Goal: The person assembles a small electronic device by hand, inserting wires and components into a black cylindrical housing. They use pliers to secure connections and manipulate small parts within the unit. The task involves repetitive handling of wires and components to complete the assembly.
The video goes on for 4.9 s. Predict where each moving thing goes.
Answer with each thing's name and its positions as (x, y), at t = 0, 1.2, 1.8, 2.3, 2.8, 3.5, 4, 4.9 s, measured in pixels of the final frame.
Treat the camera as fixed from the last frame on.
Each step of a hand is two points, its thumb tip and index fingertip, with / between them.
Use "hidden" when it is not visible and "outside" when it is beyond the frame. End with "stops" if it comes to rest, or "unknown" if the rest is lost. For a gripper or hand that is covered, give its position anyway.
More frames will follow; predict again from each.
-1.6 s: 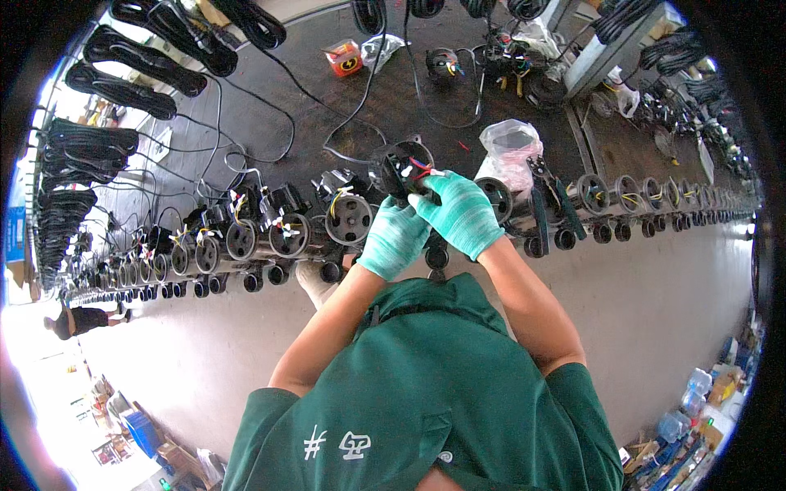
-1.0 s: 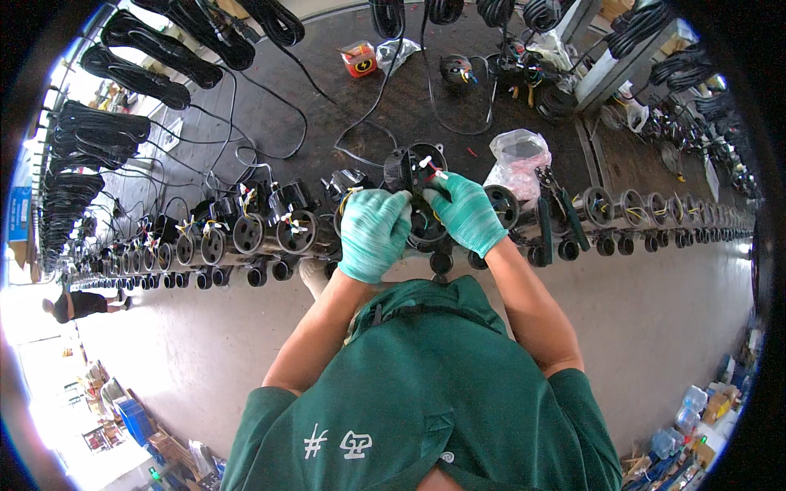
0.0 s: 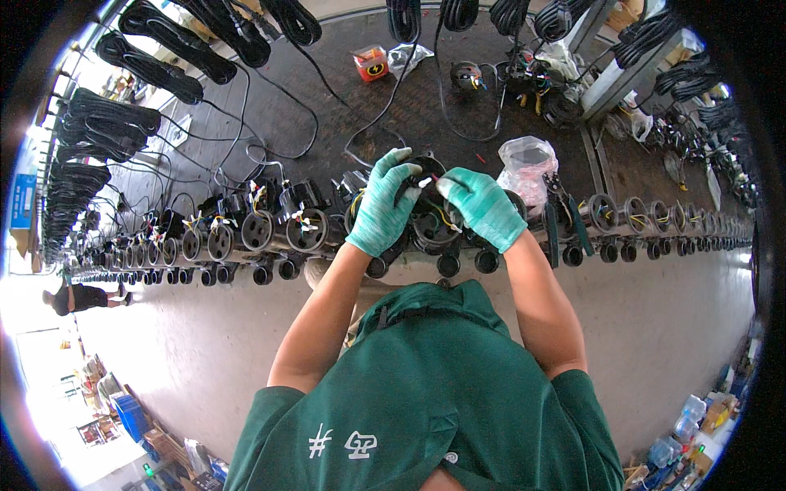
left hand: (414, 192)/(420, 172) (432, 208)/(433, 192) (419, 202)/(421, 191) (422, 194)/(425, 186) (438, 183)/(440, 175) (429, 216)/(429, 208) (435, 225)/(437, 213) (436, 233)/(438, 223)
right hand: (438, 185)/(438, 187) (437, 206)/(444, 199) (471, 215)/(463, 201) (454, 219)/(445, 206) (450, 226)/(446, 213) (452, 252)/(458, 243) (455, 238)/(455, 232) (449, 229)/(456, 227)

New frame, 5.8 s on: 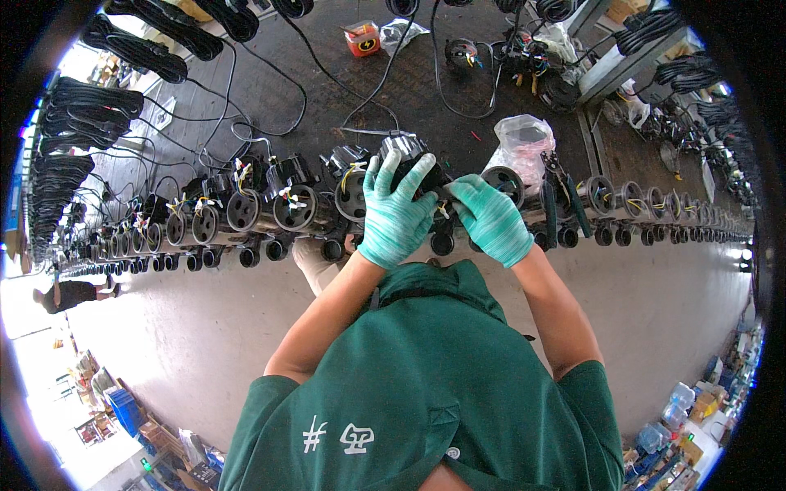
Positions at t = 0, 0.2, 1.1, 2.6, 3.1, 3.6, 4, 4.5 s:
clear plastic bag of wire connectors: (523, 150) (523, 150) (523, 150) (502, 147) (487, 115) stops
right hand: (458, 203)/(451, 191) (454, 207)/(447, 197) (450, 208)/(451, 199) (485, 139)/(496, 131) (497, 115)/(496, 109) (456, 208)/(456, 197) (440, 206)/(443, 197) (540, 219)/(573, 178)

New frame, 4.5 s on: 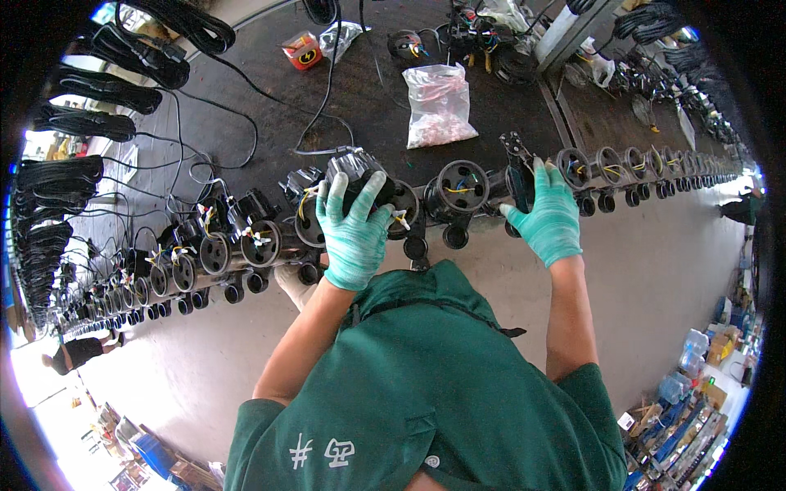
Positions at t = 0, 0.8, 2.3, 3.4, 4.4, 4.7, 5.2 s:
green-handled crimping pliers: (523, 172) (424, 240) (420, 238) (523, 161) (527, 177) stops
left hand: (386, 214)/(387, 196) (382, 219)/(386, 209) (385, 217)/(388, 191) (379, 214)/(383, 192) (371, 221)/(371, 183) (378, 219)/(377, 190) (367, 206)/(363, 193)
right hand: (510, 205)/(539, 156) (429, 268)/(424, 215) (427, 267)/(419, 209) (515, 188)/(532, 139) (404, 192)/(402, 178) (401, 192)/(396, 179) (398, 184)/(397, 173)

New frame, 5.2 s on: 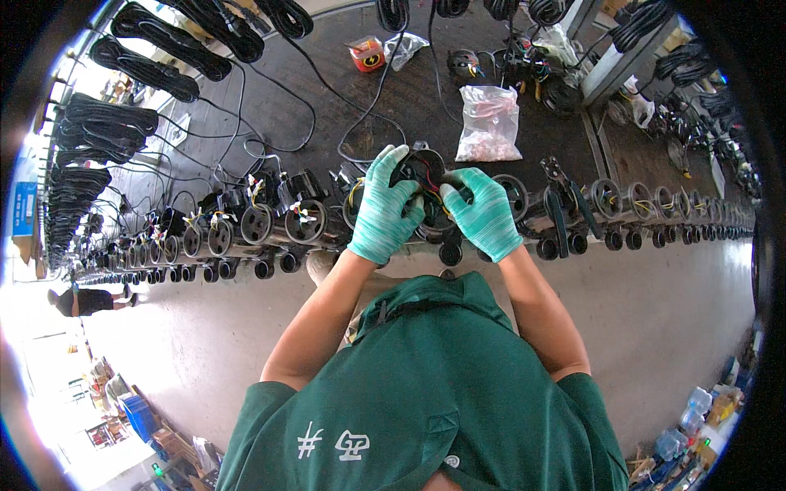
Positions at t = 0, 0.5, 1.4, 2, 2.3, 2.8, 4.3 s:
black motor end cap with wires and cord: (419, 173) (420, 174) (416, 169) (418, 168) (424, 170) (425, 171) (444, 180)
left hand: (415, 203)/(414, 190) (419, 208)/(409, 201) (410, 199)/(418, 173) (412, 201)/(428, 180) (429, 212)/(432, 186) (425, 206)/(428, 191) (439, 214)/(444, 205)
right hand: (448, 187)/(447, 177) (444, 192)/(441, 170) (447, 201)/(435, 190) (433, 201)/(437, 187) (439, 209)/(444, 194) (440, 206)/(441, 190) (451, 239)/(459, 233)

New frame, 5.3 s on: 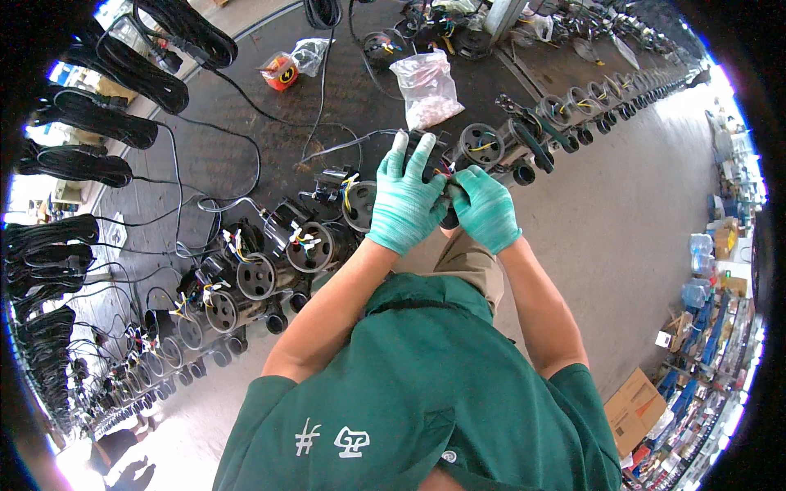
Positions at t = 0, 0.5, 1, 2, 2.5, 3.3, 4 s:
black motor end cap with wires and cord: (421, 155) (428, 159) (428, 159) (431, 161) (434, 165) (438, 171) (434, 165)
clear plastic bag of wire connectors: (426, 91) (426, 91) (426, 91) (426, 91) (426, 91) (437, 107) (425, 90)
left hand: (437, 197)/(439, 180) (439, 196)/(442, 185) (436, 194)/(443, 182) (438, 196)/(445, 184) (442, 198)/(451, 178) (451, 209)/(459, 181) (445, 195)/(448, 174)
right hand: (454, 189)/(454, 181) (453, 191)/(448, 196) (456, 209)/(455, 188) (454, 203)/(453, 199) (473, 99)/(466, 92) (425, 115)/(431, 111) (493, 160)/(487, 155)

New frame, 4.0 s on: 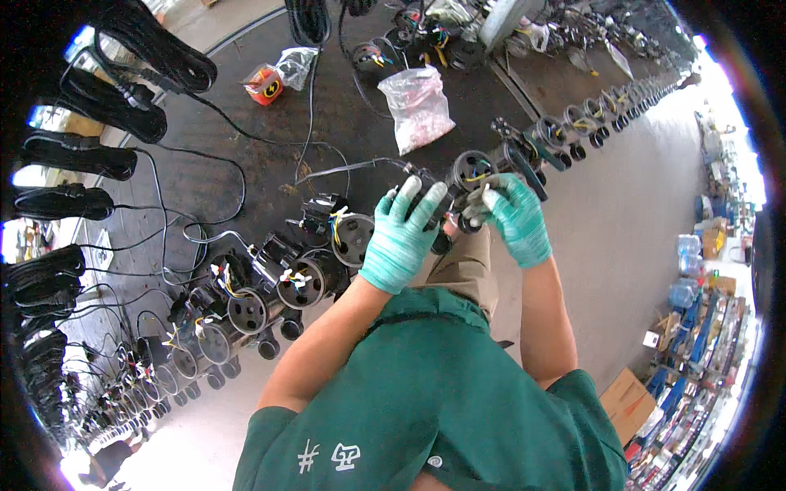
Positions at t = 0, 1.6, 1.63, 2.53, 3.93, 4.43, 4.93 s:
green-handled crimping pliers: (521, 147) (521, 147) (522, 155) (444, 256) (446, 252) stops
left hand: (437, 227)/(442, 206) (426, 226)/(435, 207) stops
right hand: (488, 191)/(481, 185) (505, 187)/(523, 166) (517, 179)/(538, 153) (438, 284)/(447, 241) (441, 276)/(449, 235) (435, 276)/(440, 239) (438, 274)/(445, 234)

